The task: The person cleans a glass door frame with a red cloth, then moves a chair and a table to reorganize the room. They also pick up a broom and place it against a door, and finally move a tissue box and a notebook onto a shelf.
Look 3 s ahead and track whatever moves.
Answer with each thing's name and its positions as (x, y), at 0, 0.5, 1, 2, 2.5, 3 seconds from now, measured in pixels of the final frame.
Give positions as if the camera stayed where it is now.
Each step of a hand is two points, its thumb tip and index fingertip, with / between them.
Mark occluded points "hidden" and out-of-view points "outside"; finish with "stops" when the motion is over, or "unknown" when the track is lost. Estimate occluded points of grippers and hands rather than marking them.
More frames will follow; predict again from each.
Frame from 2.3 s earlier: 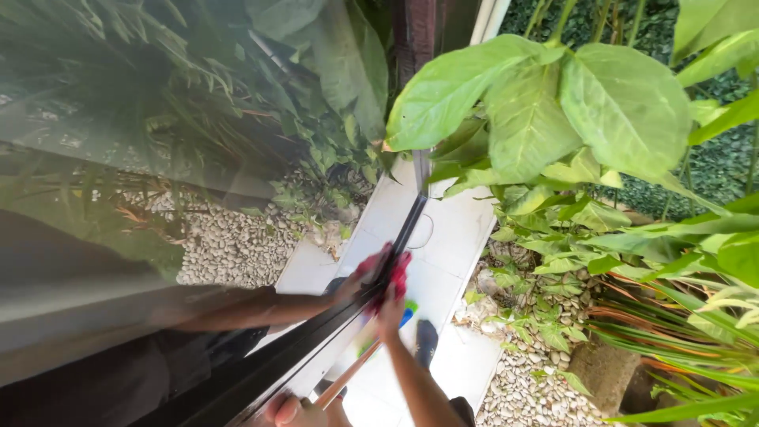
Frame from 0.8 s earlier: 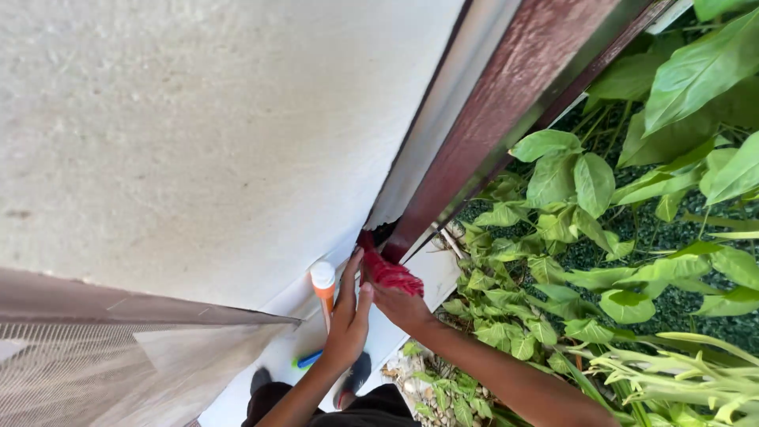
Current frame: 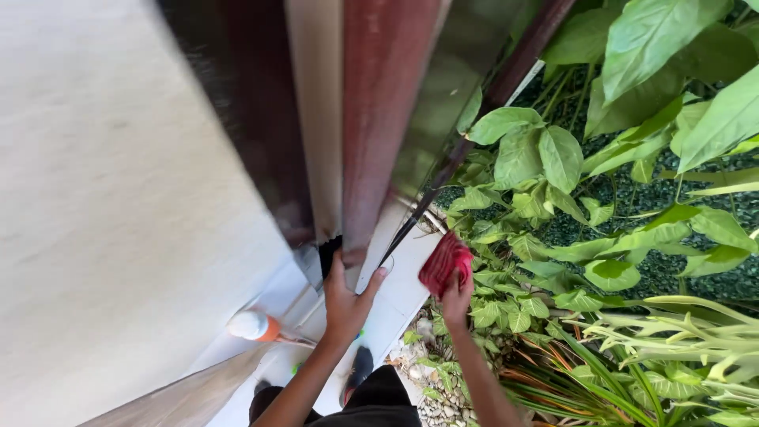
red checked cloth: (446, 263) (374, 277) (464, 142) (385, 267) (365, 307) outside
wood-framed glass window panel: (409, 113) (256, 130) (231, 135) (194, 184) (477, 19) (477, 19)
left hand: (381, 268)/(355, 249) (362, 286)/(346, 264) (370, 272)/(355, 262) (358, 285)/(350, 280) (356, 322)/(358, 301) outside
right hand: (449, 271)/(447, 266) (360, 288)/(372, 271) (447, 150)/(475, 126) (393, 259)/(386, 262) unknown

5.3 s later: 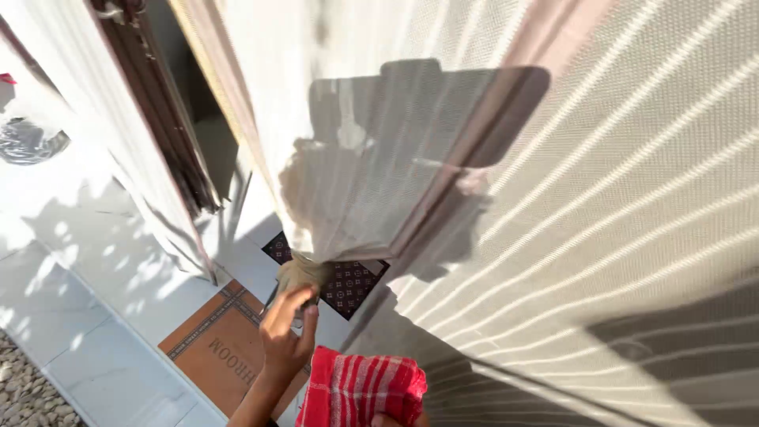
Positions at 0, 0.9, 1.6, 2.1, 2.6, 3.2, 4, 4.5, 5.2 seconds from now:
red checked cloth: (362, 391) (373, 102) (359, 74) outside outside outside outside outside outside
knotted mesh door curtain: (403, 178) (266, 167) hidden hidden hidden hidden hidden hidden hidden
left hand: (313, 304)/(310, 290) (238, 123)/(246, 114) (271, 21)/(277, 23) outside outside outside outside outside outside
right hand: outside/(386, 392) (355, 88)/(361, 79) (353, 48)/(357, 49) outside outside outside outside outside outside

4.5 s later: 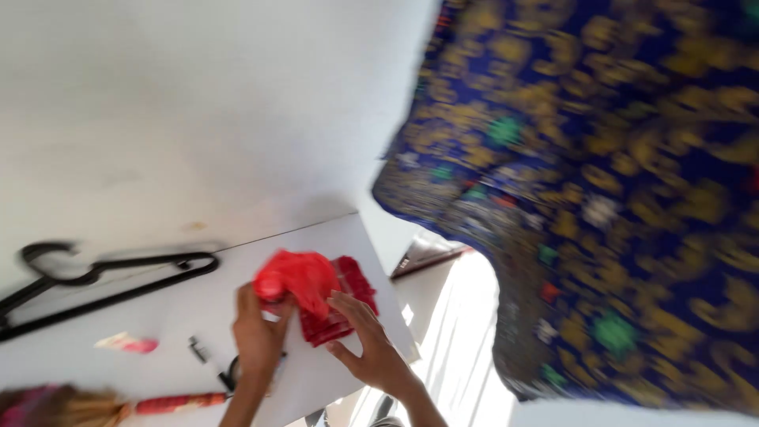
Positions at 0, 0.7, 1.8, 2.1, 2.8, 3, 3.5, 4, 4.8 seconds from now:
small bottle with red plastic bag: (293, 281) (307, 260) hidden hidden hidden hidden hidden hidden hidden
black office chair: (691, 247) (691, 247) (691, 247) (691, 247) outside outside outside outside outside
left hand: (292, 300)/(266, 285) (355, 312)/(317, 310) outside outside outside outside outside outside outside
right hand: (325, 347)/(331, 300) outside/(555, 422) outside outside outside outside outside outside outside

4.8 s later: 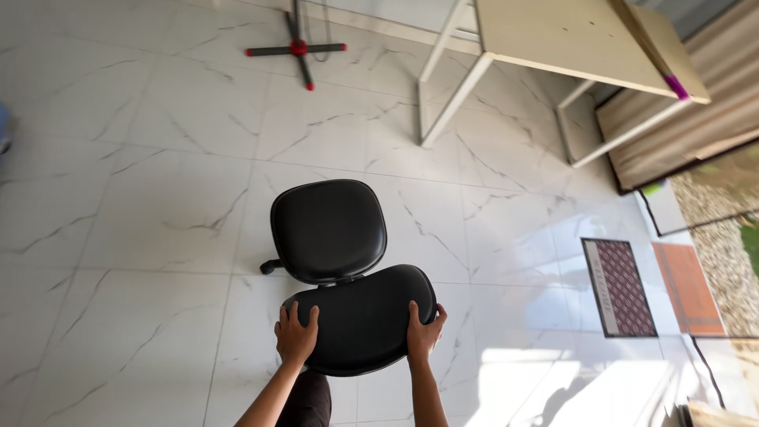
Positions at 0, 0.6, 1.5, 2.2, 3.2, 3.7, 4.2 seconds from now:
black office chair: (339, 267) (443, 243) (530, 207) (532, 176) stops
beige table with white legs: (575, 42) (575, 42) (575, 42) (575, 42) (543, 51) (541, 60) (540, 32)
left hand: (317, 308)/(294, 300) (438, 264)/(418, 247) (493, 184)/(486, 184) (445, 40)/(441, 50) outside outside outside
right hand: (412, 301)/(439, 304) (525, 278)/(542, 293) (550, 213)/(560, 214) (486, 109)/(488, 112) (491, 66)/(481, 76) (475, 80)/(466, 90) (454, 38)/(447, 46)

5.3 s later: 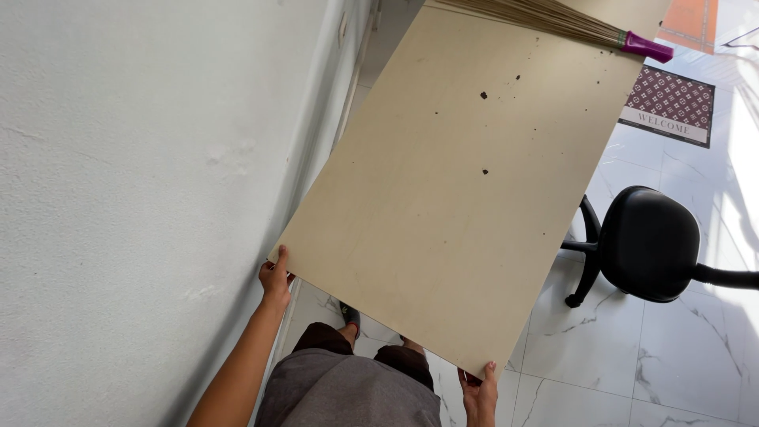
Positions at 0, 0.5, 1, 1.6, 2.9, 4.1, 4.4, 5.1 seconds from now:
beige table with white legs: (457, 178) (437, 181) (456, 186) stops
left hand: (283, 246)/(282, 257) (288, 251)/(280, 256) (424, 271)/(377, 255) (592, 283)/(563, 260) outside outside outside outside
right hand: (494, 361)/(484, 360) (492, 362)/(478, 359) (569, 376)/(557, 372) (715, 352)/(698, 347) outside outside outside outside

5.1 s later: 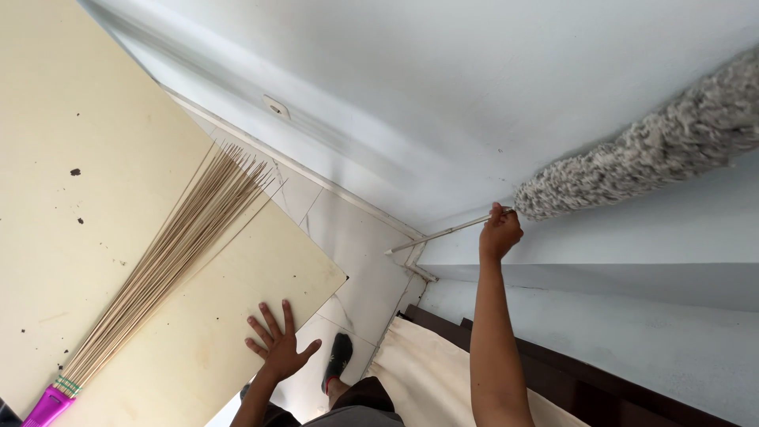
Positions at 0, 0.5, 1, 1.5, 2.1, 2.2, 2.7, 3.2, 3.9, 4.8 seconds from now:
beige table with white legs: (113, 225) (113, 225) (113, 225) (78, 251) (78, 220) (98, 215) (144, 192) (151, 182) (159, 185) (159, 180)
long-handled gray fluffy duster: (569, 184) (578, 206) (389, 245) stops
left hand: (322, 344)/(283, 302) (321, 344)/(283, 303) (262, 352)/(232, 326) outside outside outside (221, 418)/(242, 424) (241, 402)/(260, 408) (250, 396)/(265, 405) (255, 393)/(273, 401)
right hand: (496, 203)/(493, 212) (506, 214)/(499, 220) (477, 232)/(503, 234) (342, 272)/(343, 283) (334, 267)/(338, 270) (344, 253)/(348, 258) (379, 205)/(382, 210) (389, 192)/(392, 198) (391, 184)/(393, 189) (394, 181)/(399, 189)

